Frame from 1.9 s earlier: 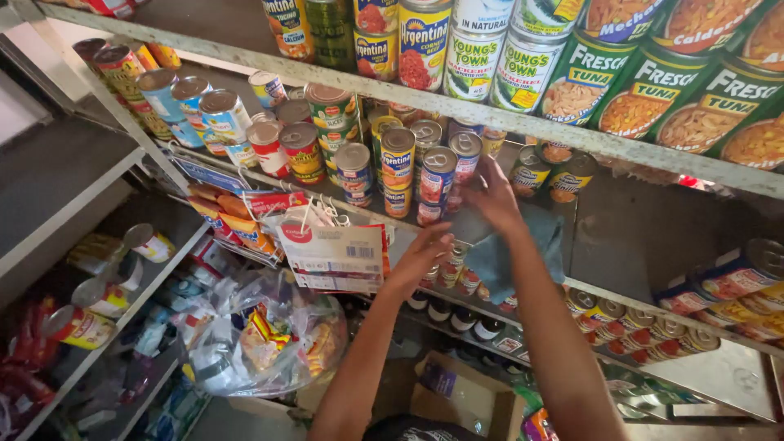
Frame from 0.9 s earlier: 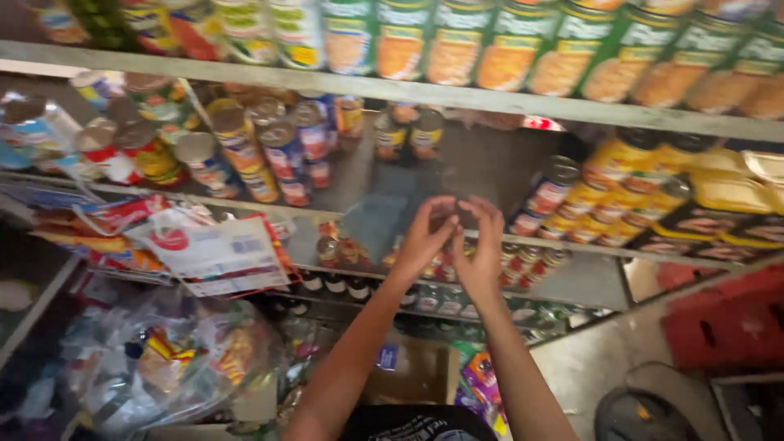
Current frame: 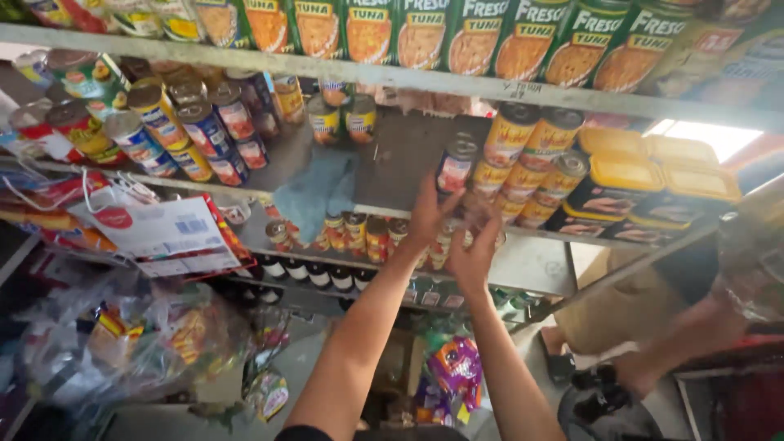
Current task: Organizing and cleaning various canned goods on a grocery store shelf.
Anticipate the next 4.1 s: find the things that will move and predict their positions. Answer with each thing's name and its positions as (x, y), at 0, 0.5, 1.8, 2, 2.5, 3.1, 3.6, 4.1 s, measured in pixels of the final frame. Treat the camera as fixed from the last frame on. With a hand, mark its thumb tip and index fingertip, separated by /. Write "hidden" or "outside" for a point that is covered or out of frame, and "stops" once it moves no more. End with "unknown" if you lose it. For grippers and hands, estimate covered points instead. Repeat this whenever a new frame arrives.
blue and red can: (457, 163) (404, 161) (278, 207) (270, 180) (305, 172) (315, 177) (310, 176) (264, 138)
blue and red can: (429, 215) (413, 224) (243, 206) (234, 191) (252, 173) (275, 166) (282, 170) (282, 173)
left hand: (463, 190)/(444, 164) (416, 198)/(410, 172) (256, 217)/(231, 182) (253, 196)/(222, 168) (268, 186)/(240, 149) (285, 180)/(261, 142) (296, 183)/(265, 159) (298, 184)/(266, 162)
right hand: (461, 221)/(479, 199) (421, 198)/(441, 167) (294, 203)/(284, 201) (285, 175)/(278, 171) (321, 167)/(316, 164) (330, 172)/(326, 171) (325, 172)/(322, 171) (270, 155)/(288, 133)

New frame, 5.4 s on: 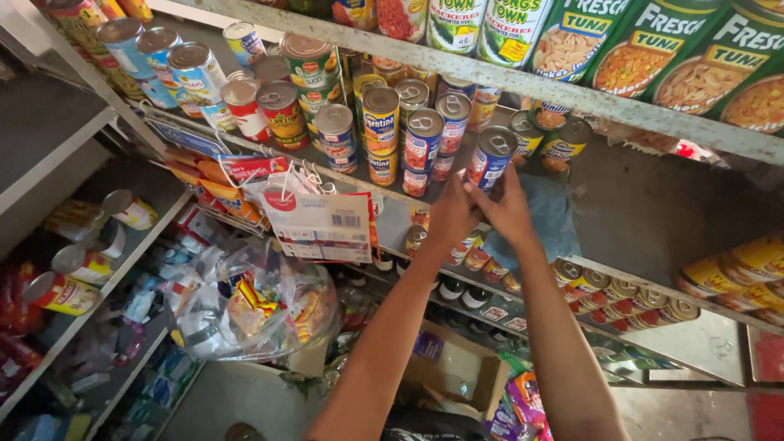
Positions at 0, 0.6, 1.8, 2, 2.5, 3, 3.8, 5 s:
blue and red can: (491, 157) (482, 152) (473, 138) stops
yellow Wow Ulam can: hidden hidden hidden outside outside outside outside (483, 206)
yellow Wow Ulam can: hidden hidden hidden outside outside outside outside (526, 219)
left hand: (482, 207)/(463, 175) (460, 211)/(442, 175) (530, 243)/(544, 219) (584, 264)/(605, 239) outside outside outside (488, 215)/(477, 183)
right hand: (468, 187)/(490, 155) (457, 179)/(476, 156) (554, 241)/(580, 224) (602, 268)/(621, 249) outside outside outside (530, 220)/(526, 215)

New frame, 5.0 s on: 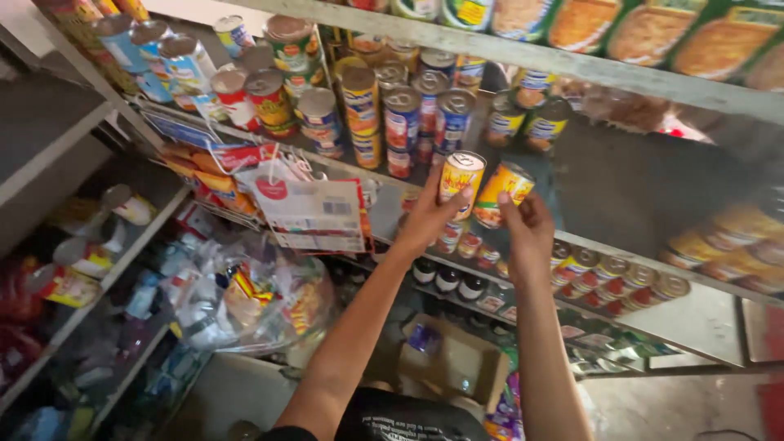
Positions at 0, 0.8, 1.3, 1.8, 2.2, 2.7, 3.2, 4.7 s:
yellow Wow Ulam can: (461, 183) (487, 175) (492, 163) (488, 161) (487, 163) (481, 163) (470, 158) (490, 150)
yellow Wow Ulam can: (502, 194) (530, 182) (540, 141) (505, 127) (502, 130) (495, 128) (485, 122) (497, 111)
yellow Wow Ulam can: (735, 227) (735, 227) (735, 227) (735, 227) (735, 227) (735, 227) (735, 227) (732, 201)
left hand: (466, 192)/(457, 162) (498, 194)/(482, 154) (501, 182)/(480, 142) (489, 179)/(477, 139) (488, 179)/(478, 140) (465, 207)/(453, 167) (458, 209)/(451, 178) (717, 234)/(704, 193)
right hand: (509, 197)/(506, 193) (519, 188)/(545, 181) (532, 152)/(557, 143) (496, 145)/(523, 120) (488, 154)/(518, 122) (477, 172)/(496, 155) (466, 165)/(488, 145) (773, 264)/outside

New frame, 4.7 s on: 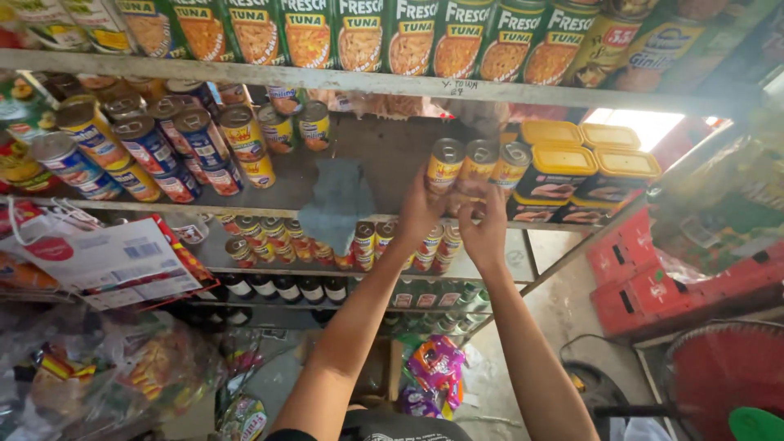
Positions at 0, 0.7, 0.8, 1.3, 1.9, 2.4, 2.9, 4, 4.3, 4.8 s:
yellow Wow Ulam can: (436, 198) (429, 191) (427, 190) (272, 185) (222, 182) (229, 180) (224, 183) (224, 183) (224, 183) (229, 190)
yellow Wow Ulam can: (443, 164) (442, 156) (442, 156) (352, 171) (262, 165) (265, 163) (272, 158) (257, 164) (257, 160) (231, 156)
left hand: (450, 192)/(433, 163) (437, 189)/(429, 170) (435, 191)/(419, 156) (299, 193)/(273, 168) (248, 194)/(236, 172) (252, 190)/(244, 181) (206, 161)/(183, 137) (214, 150)/(212, 109) (211, 158)/(197, 98) (218, 189)/(208, 166)
right hand: (464, 202)/(465, 182) (421, 177)/(467, 131) (420, 174)/(458, 134) (354, 173)/(365, 160) (266, 176)/(286, 154) (270, 171)/(292, 153) (272, 164)/(290, 150) (255, 172)/(273, 146) (252, 169)/(270, 143) (222, 171)/(249, 138)

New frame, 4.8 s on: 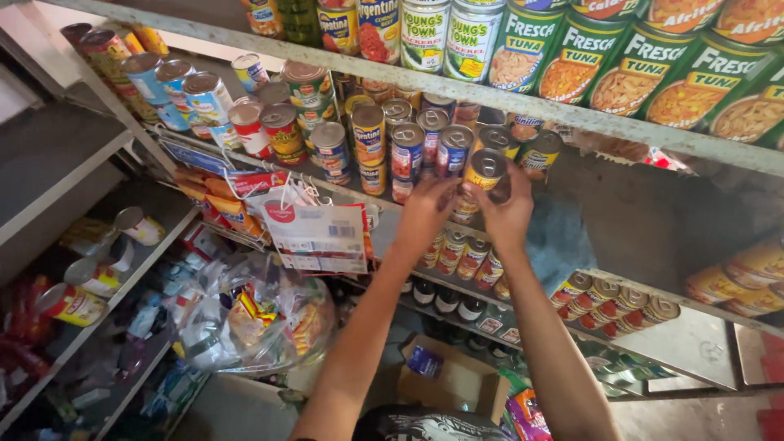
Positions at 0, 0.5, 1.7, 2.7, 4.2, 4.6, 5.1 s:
yellow Wow Ulam can: (483, 174) (473, 176) (466, 169) stops
yellow Wow Ulam can: hidden hidden (777, 269) (770, 252) (504, 206) (489, 204) (483, 202)
blue cleaning cloth: (557, 243) (557, 243) (621, 253) (634, 274) stops
left hand: (457, 202)/(457, 178) (454, 205)/(449, 186) (593, 269)/(600, 245) (766, 283)/(749, 230) (497, 229)/(490, 200) (477, 253)/(472, 220) (472, 264)/(468, 226)
right hand: (468, 185)/(501, 158) (458, 187)/(495, 160) (617, 260)/(632, 243) (782, 351)/outside (493, 225)/(507, 203) (479, 219)/(497, 204) (484, 225)/(490, 206)

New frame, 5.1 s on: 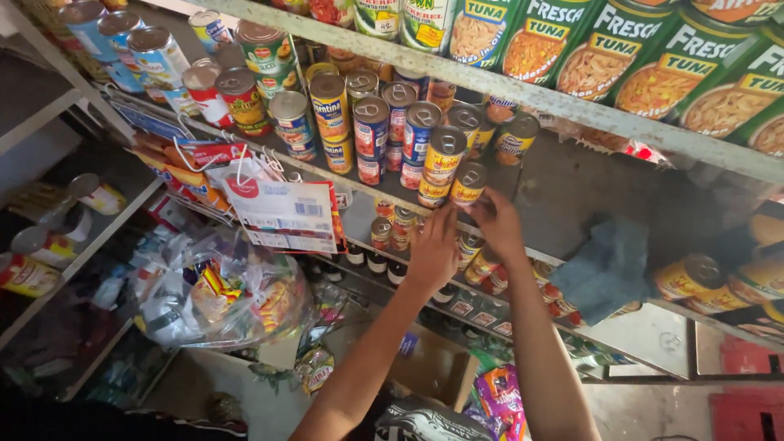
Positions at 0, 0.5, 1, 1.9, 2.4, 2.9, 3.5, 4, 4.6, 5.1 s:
yellow Wow Ulam can: (686, 277) (686, 277) (686, 277) (703, 259) (541, 194) (487, 153) (494, 144) (501, 142) stops
yellow Wow Ulam can: (760, 279) (760, 279) (760, 279) (760, 279) (760, 279) (760, 279) (760, 279) (760, 279) outside outside
left hand: (454, 248)/(452, 208) (475, 260)/(473, 219) (683, 284)/(690, 222) (717, 277)/(709, 223) (525, 225)/(511, 188) (471, 229)/(472, 187) (482, 220)/(479, 179) (558, 249)/(571, 204) outside outside
right hand: (468, 208)/(476, 188) (519, 212)/(537, 192) (707, 305)/(709, 290) (677, 286)/(733, 256) (530, 209)/(546, 180) (473, 165)/(498, 130) (488, 156)/(506, 131) (578, 209)/(603, 188) outside (769, 307)/outside

